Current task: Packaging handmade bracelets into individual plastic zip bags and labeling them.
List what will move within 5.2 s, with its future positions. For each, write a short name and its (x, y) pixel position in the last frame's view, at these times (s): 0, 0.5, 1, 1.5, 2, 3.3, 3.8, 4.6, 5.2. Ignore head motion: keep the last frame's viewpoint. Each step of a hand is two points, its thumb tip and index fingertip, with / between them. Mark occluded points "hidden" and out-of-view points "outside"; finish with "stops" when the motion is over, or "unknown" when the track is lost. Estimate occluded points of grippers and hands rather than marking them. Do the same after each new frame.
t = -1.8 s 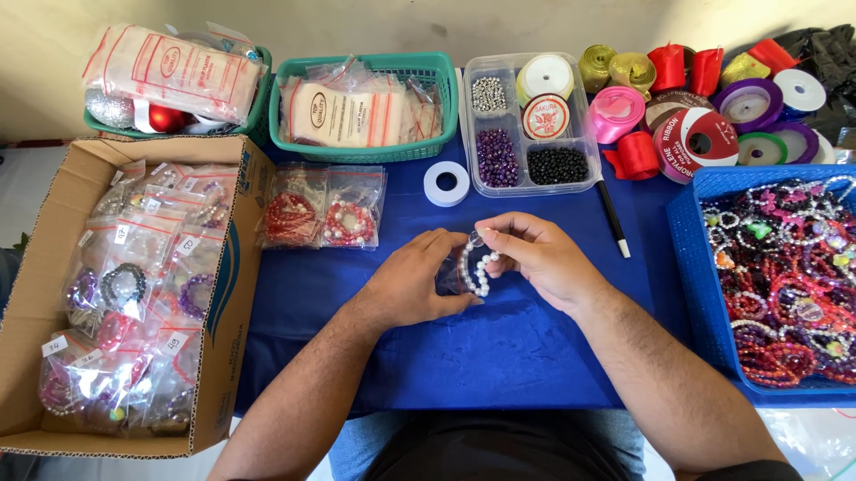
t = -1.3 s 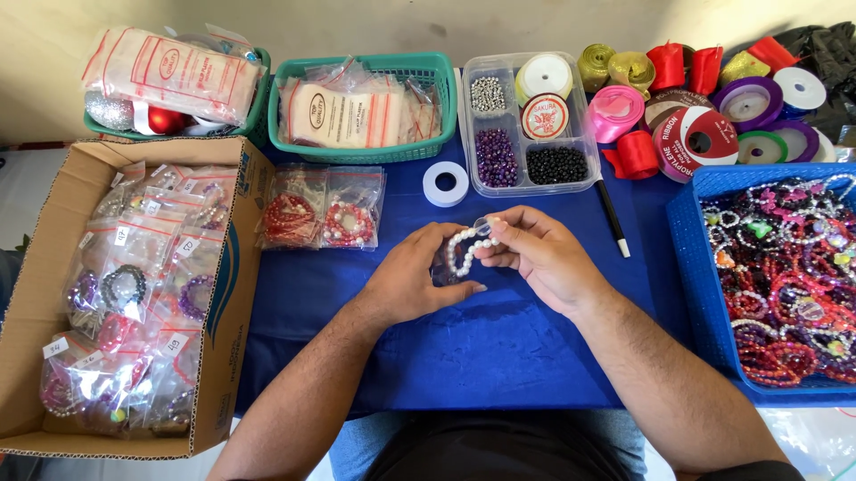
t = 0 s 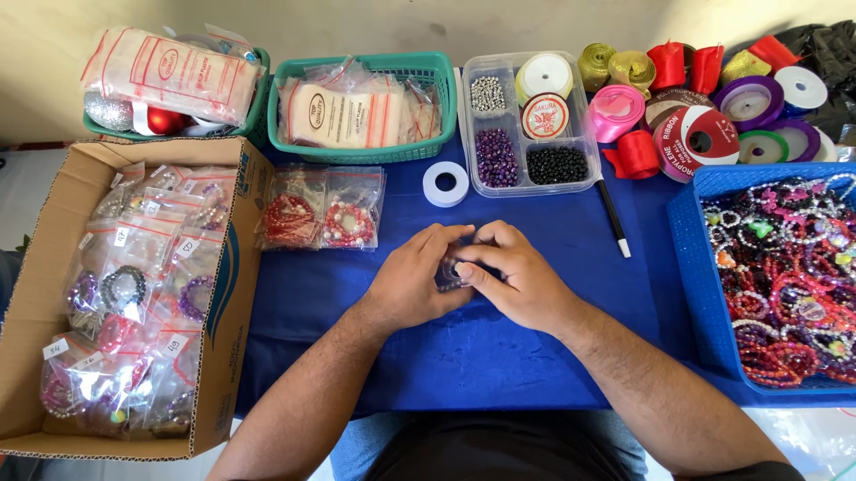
white pearl bracelet: (457, 267) (447, 264) (451, 278) (463, 276) (462, 278) (471, 291) (477, 300) (462, 287) (462, 283)
clear plastic zip bag: (451, 269) (449, 259) (455, 268) (464, 266) (464, 267) (472, 283) (479, 290) (465, 277) (465, 271)
left hand: (468, 291)/(470, 228) (467, 294)/(454, 205) (455, 255)/(452, 210) (445, 233)/(450, 234) (440, 227)/(447, 235) (452, 241)/(465, 241) (457, 249)/(472, 254) (442, 231)/(454, 240) (440, 227)/(452, 236)
right hand: (464, 273)/(459, 254) (461, 283)/(458, 271) (484, 242)/(482, 214) (489, 230)/(485, 234) (487, 230)/(487, 235) (476, 248)/(480, 251) (475, 257)/(477, 254) (488, 244)/(491, 250) (495, 236)/(498, 245)

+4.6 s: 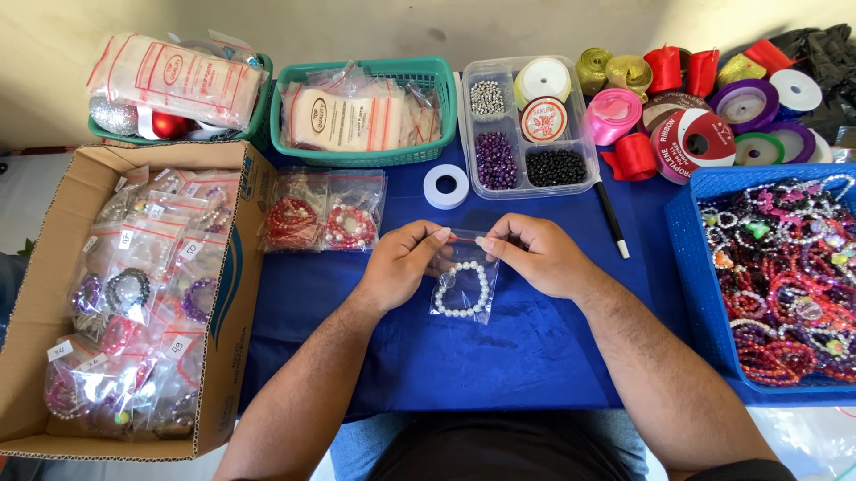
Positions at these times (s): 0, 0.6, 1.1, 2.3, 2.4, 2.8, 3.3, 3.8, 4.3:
white pearl bracelet: (461, 289) (461, 284) (457, 273) (349, 227) (348, 226) (353, 222) (352, 224) (343, 224) (354, 215)
clear plastic zip bag: (464, 278) (464, 272) (458, 258) (351, 208) (351, 205) (354, 206) (357, 201) (345, 215) (356, 209)
left hand: (441, 233)/(453, 242) (439, 229)/(451, 237) (426, 216)/(441, 222) (497, 302)/(494, 246) (492, 300)/(494, 249) (498, 306)/(494, 268) (496, 305)/(491, 267) (491, 306)/(487, 266) (480, 292)/(482, 264)
right hand: (486, 246)/(490, 252) (493, 237)/(497, 247) (477, 272)/(475, 256) (351, 264)/(337, 224) (356, 259)/(337, 225) (349, 231)/(340, 205) (353, 238)/(333, 204) (346, 229)/(328, 184) (473, 187)/(471, 156)

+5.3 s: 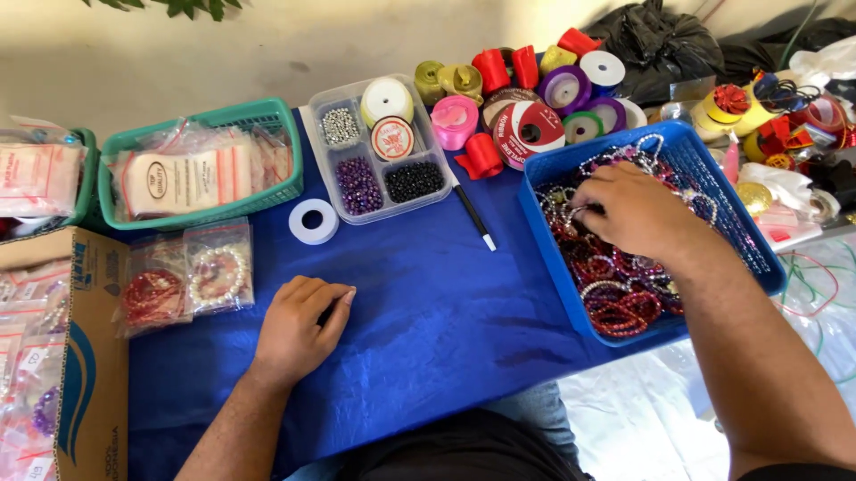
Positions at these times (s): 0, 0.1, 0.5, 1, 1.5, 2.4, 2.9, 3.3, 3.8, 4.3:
clear plastic zip bag: (219, 266) (219, 266) (219, 266) (219, 266) (220, 252) (203, 250) (195, 253) (183, 256) (123, 280) (123, 280)
dark beaded bracelet with orange charm: (576, 214) (582, 201) (430, 245) (312, 291) (304, 291) (313, 290) stops
left hand: (348, 298)/(346, 291) (347, 298)/(346, 292) (353, 301)/(340, 266) (346, 295)/(327, 251) (249, 265)/(231, 255) (248, 261)/(238, 243) (257, 269)/(251, 250) (268, 269)/(259, 251) (274, 242)/(251, 237) (299, 162)/(295, 144)
right hand: (582, 222)/(580, 210) (582, 210)/(584, 200) (484, 221)/(487, 207) (365, 273)/(374, 264) (364, 279)/(367, 266) (364, 280)/(368, 267) (365, 280)/(368, 266) (364, 280)/(369, 265) (362, 285)/(371, 268) (364, 290)/(371, 273)

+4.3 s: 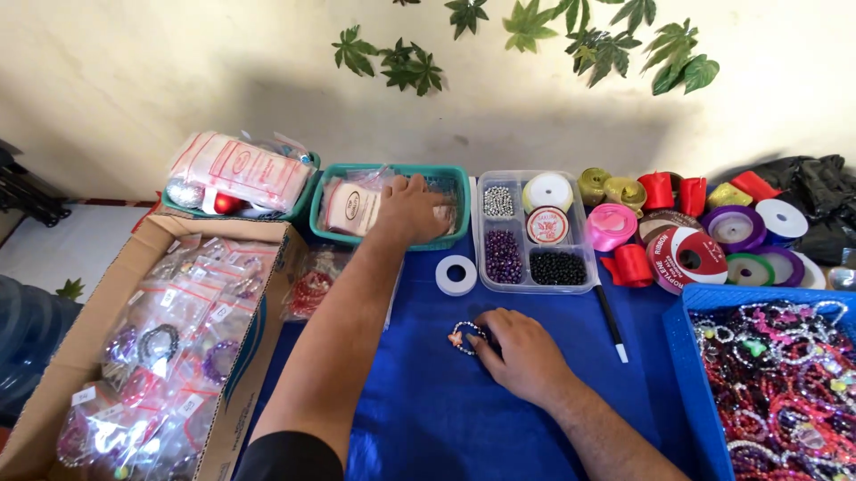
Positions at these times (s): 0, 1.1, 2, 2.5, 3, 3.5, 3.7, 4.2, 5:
clear plastic zip bag: hidden hidden (438, 192) (457, 302) (471, 314) (472, 344) (460, 350) (461, 344) (450, 318)
left hand: (448, 212)/(448, 197) (431, 226)/(435, 220) (448, 192)/(441, 185) (461, 313)/(450, 278) (463, 316)/(458, 311) (464, 316)/(473, 320) (462, 312)/(471, 318) (469, 336)/(472, 316) (450, 301)/(455, 294)
right hand: (472, 341)/(482, 327) (472, 338)/(485, 328) (472, 336)/(484, 326) (493, 306)/(495, 304) (497, 309)/(495, 304) (485, 319)/(490, 318) (483, 322)/(493, 307) (480, 341)/(475, 322) (487, 329)/(491, 294)

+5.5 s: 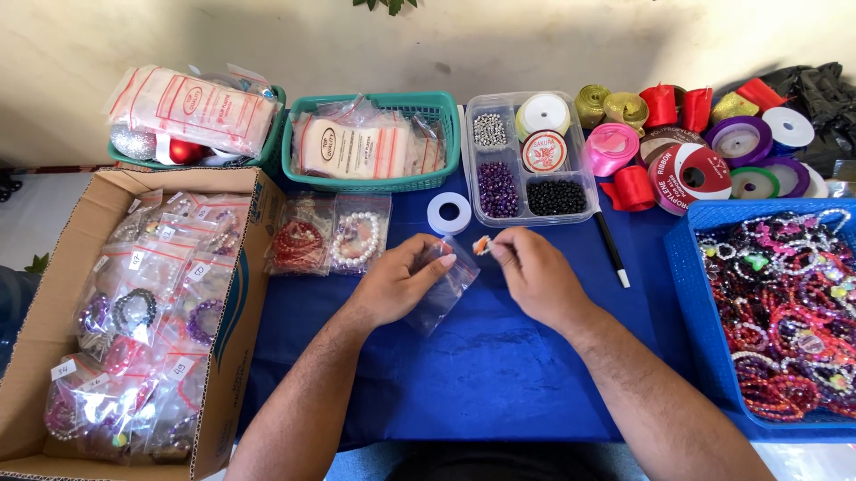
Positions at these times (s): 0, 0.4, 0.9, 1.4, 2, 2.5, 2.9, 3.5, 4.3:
dark beaded bracelet with orange charm: (487, 246) (475, 269) (477, 282) (461, 305) (462, 294) (464, 294) (466, 300) (465, 315) (470, 317)
clear plastic zip bag: (443, 286) (451, 302) (466, 300) (466, 289) (467, 274) (466, 276) (469, 282) (466, 298) (473, 298)
left hand: (448, 259)/(448, 255) (460, 275)/(467, 265) (467, 285)/(473, 266) (461, 276)/(470, 258) (466, 280)/(471, 270) (447, 251)/(459, 252) (450, 255)/(462, 259) (462, 268)/(465, 267) (464, 269)/(471, 266)
right hand: (490, 254)/(495, 250) (487, 264)/(486, 264) (492, 267)/(495, 238) (490, 270)/(494, 244) (502, 249)/(499, 246) (494, 257)/(496, 258) (496, 259)/(499, 263) (487, 272)/(493, 277) (489, 269)/(491, 272)

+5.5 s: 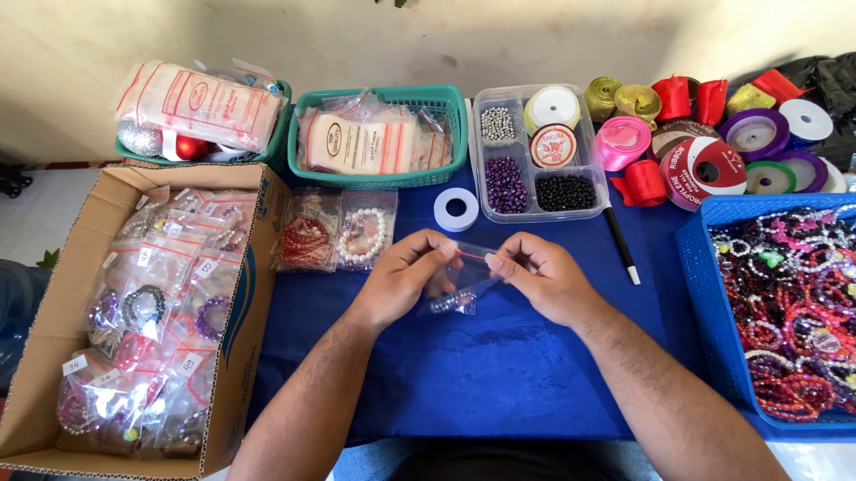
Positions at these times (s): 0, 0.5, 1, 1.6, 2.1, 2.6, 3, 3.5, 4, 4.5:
white pearl bracelet: (362, 234) (362, 234) (381, 238) (375, 224) (375, 231) (369, 236) stops
clear plastic zip bag: (365, 228) (365, 228) (388, 241) (378, 226) (378, 230) (373, 234) stops
dark beaded bracelet with orange charm: (452, 301) (364, 246) hidden hidden hidden (372, 248) (375, 244) (368, 244) (360, 244) (360, 244)
clear plastic zip bag: (461, 279) (363, 222) (369, 214) (367, 211) (377, 215) (372, 230) (375, 223) stops
black marker with white cap: (622, 246) (622, 246) (622, 246) (622, 246) (622, 246) (622, 246) (622, 246) (622, 246) (607, 219) (502, 238)
left hand: (448, 251)/(454, 259) (350, 191)/(339, 172) (391, 243)/(380, 212) (393, 229)/(363, 199) (395, 241)/(364, 204) (371, 293)/(355, 212) (369, 268)/(378, 208) (399, 266)/(409, 209) (445, 271)/(453, 255) (464, 267)/(460, 223)
right hand: (494, 265)/(498, 269) (490, 253)/(490, 255) (478, 270)/(487, 272) (474, 273)/(483, 275) (471, 279)/(483, 278) (468, 288)/(483, 284) (469, 288)/(482, 283) (514, 238)/(527, 241) (604, 230)/(630, 229) (516, 253)/(519, 243)

